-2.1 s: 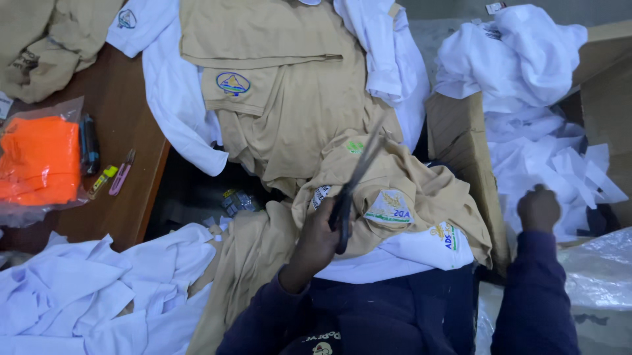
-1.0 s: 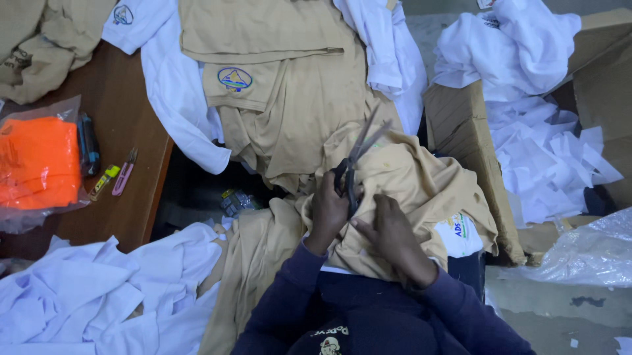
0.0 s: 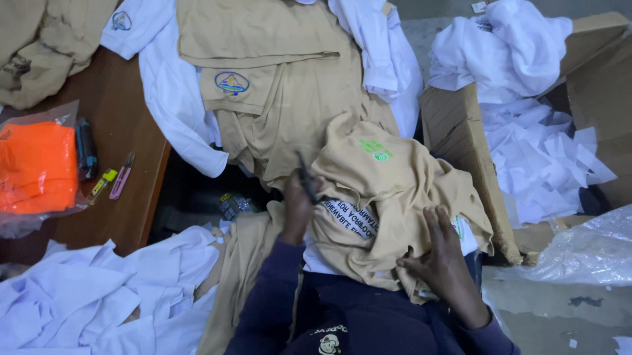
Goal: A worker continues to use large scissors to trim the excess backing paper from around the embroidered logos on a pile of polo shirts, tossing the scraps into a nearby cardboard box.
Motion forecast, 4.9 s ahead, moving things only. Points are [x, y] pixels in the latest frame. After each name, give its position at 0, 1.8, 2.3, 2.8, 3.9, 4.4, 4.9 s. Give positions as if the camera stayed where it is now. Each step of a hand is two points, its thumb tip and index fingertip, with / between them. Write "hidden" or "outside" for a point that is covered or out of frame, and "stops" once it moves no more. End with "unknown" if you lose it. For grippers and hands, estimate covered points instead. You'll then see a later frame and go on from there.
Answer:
large black-handled scissors: [306, 178] [306, 135] [315, 143] [375, 205] [409, 221] [391, 203] [374, 218]
tan polo shirt with black lettering: [395, 207] hidden [518, 53] stops
white polo shirt with logos and lettering: [462, 237] [462, 237] [462, 237] [419, 147] [428, 206] [425, 213] [471, 228]
left hand: [319, 177]/[309, 173] [343, 165]/[334, 156] [344, 175]/[339, 168] [383, 242]/[378, 237] [411, 267]/[409, 244] [387, 224]/[378, 214] [403, 252]/[395, 242]

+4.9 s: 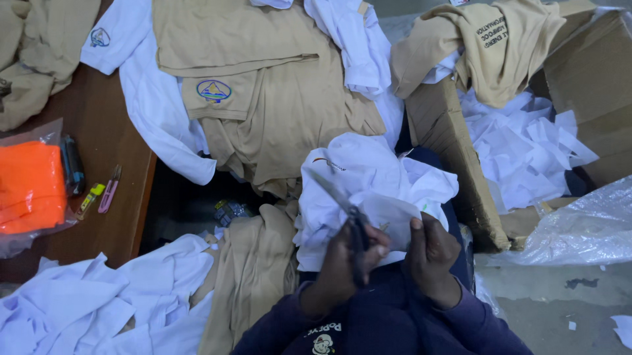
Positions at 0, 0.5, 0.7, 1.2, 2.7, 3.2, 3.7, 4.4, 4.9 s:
large black-handled scissors: [354, 214] [334, 187] [361, 200] [383, 213] [366, 268] [381, 260] [383, 258] [351, 222] [395, 202]
white backing paper scrap: hidden hidden hidden hidden hidden [429, 256] [416, 267] [430, 246] hidden
left hand: [383, 246]/[375, 236] [363, 231]/[355, 212] [378, 220]/[373, 211] [388, 248]/[382, 235] [347, 294]/[345, 287] [361, 286]/[355, 281] [364, 288]/[363, 274] [349, 259]/[341, 251] [394, 226]/[384, 217]
right hand: [424, 219]/[421, 218] [432, 190]/[438, 187] [424, 196]/[441, 181] [410, 239]/[412, 251] [416, 251]/[409, 242] [410, 260]/[412, 236] [407, 265]/[413, 268] [440, 234]/[436, 232] [496, 193]/[489, 210]

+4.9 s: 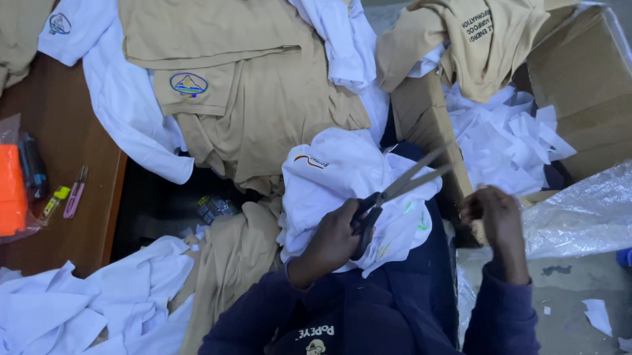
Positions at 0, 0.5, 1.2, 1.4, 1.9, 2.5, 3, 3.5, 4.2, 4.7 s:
large black-handled scissors: [378, 200] [362, 210] [341, 275] [341, 266] [347, 264] [348, 266] [351, 264] [340, 264] [344, 274] [349, 268]
left hand: [377, 225]/[367, 216] [370, 249]/[368, 239] [326, 298]/[324, 291] [327, 298]/[322, 289] [335, 293]/[326, 285] [330, 296]/[325, 290] [338, 297]/[329, 292] [305, 285]/[309, 276] [329, 306]/[322, 296] [333, 301]/[324, 290]
right hand: [479, 188]/[472, 205] [403, 237]/[405, 264] [432, 213]/[429, 222] [421, 219]/[408, 208] [411, 241]/[407, 246] [400, 251]/[392, 242] [391, 263]/[388, 262] [442, 218]/[397, 215] [407, 253]/[410, 221] [399, 261]/[400, 235]

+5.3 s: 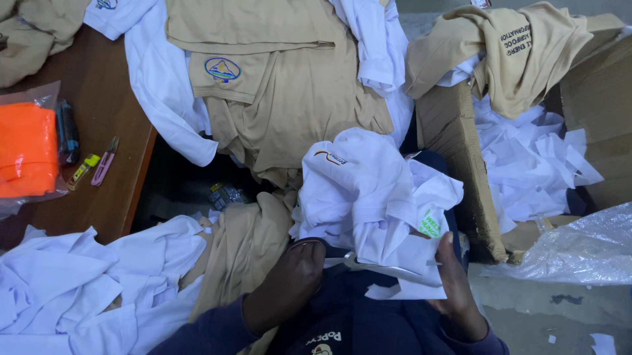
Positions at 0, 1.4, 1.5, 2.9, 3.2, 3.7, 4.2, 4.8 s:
large black-handled scissors: [350, 260] [378, 256] [377, 250] [386, 166] [375, 158] [418, 91] [315, 180] [397, 214]
white polo shirt with logos and lettering: [375, 202] [373, 192] [373, 192] [428, 190] [413, 198] [399, 201] [381, 206] [373, 205]
white backing paper scrap: [410, 289] [405, 283] [430, 269] hidden hidden hidden hidden hidden
left hand: [312, 270]/[322, 265] [349, 280]/[345, 270] [348, 270]/[344, 261] [404, 205]/[394, 195] [403, 183]/[387, 171] [428, 133]/[417, 119] [324, 213]/[312, 205] [394, 250]/[395, 231]
right hand: [441, 239]/[411, 229] [409, 262]/[397, 247] [431, 244]/[419, 235] [448, 178]/[438, 174] [460, 207]/[451, 206] [478, 187]/[468, 190] [449, 188]/[430, 189] [416, 201]/[407, 195]

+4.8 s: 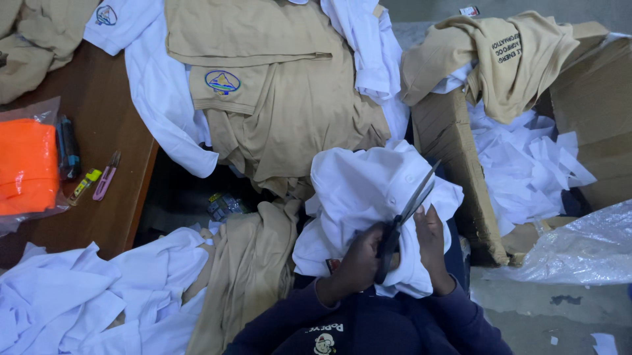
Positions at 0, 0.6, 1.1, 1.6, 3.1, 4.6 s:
large black-handled scissors: [399, 221] [353, 173] [381, 176] [393, 224] [344, 202] [355, 274]
white polo shirt with logos and lettering: [375, 212] [385, 212] [384, 213] [391, 200] [399, 215] [392, 213]
left hand: [398, 256]/[398, 238] [379, 197]/[365, 190] [393, 198]/[386, 185] [399, 257]/[395, 244] [370, 218]/[359, 210] [334, 309]/[332, 296]
right hand: [417, 207]/[407, 201] [404, 212]/[405, 201] [384, 248]/[386, 246] [395, 231]/[396, 227] [498, 211]/[490, 207] [429, 231]/[415, 234]

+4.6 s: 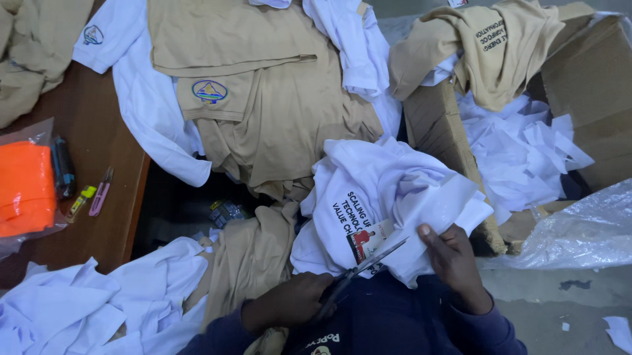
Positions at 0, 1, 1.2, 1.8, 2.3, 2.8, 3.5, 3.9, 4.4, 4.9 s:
large black-handled scissors: [354, 272] [376, 243] [373, 241] [354, 253] [367, 259] [370, 260] [362, 261] [353, 269] stops
white polo shirt with logos and lettering: [385, 209] [382, 206] [385, 205] [385, 207] [380, 206] [378, 206] [389, 211] [371, 207] stops
white backing paper strip: hidden [387, 269] [418, 247] [454, 233] [452, 253] [434, 268] [460, 290] [426, 269] [416, 281] [416, 289]
left hand: [334, 309]/[332, 295] [365, 284]/[356, 267] [359, 273]/[354, 261] [344, 268]/[320, 257] [353, 286]/[345, 274] [349, 283]/[345, 278] [329, 283]/[326, 273] [335, 293]/[331, 285] [335, 299]/[332, 286] [335, 298]/[331, 290]
right hand: [423, 225]/[409, 229] [386, 259]/[378, 249] [405, 245]/[396, 233] [429, 231]/[443, 239] [427, 243]/[422, 242] [409, 255]/[428, 277] [448, 255]/[446, 237] [420, 216]/[410, 217] [412, 248]/[411, 250] [411, 263]/[413, 237]

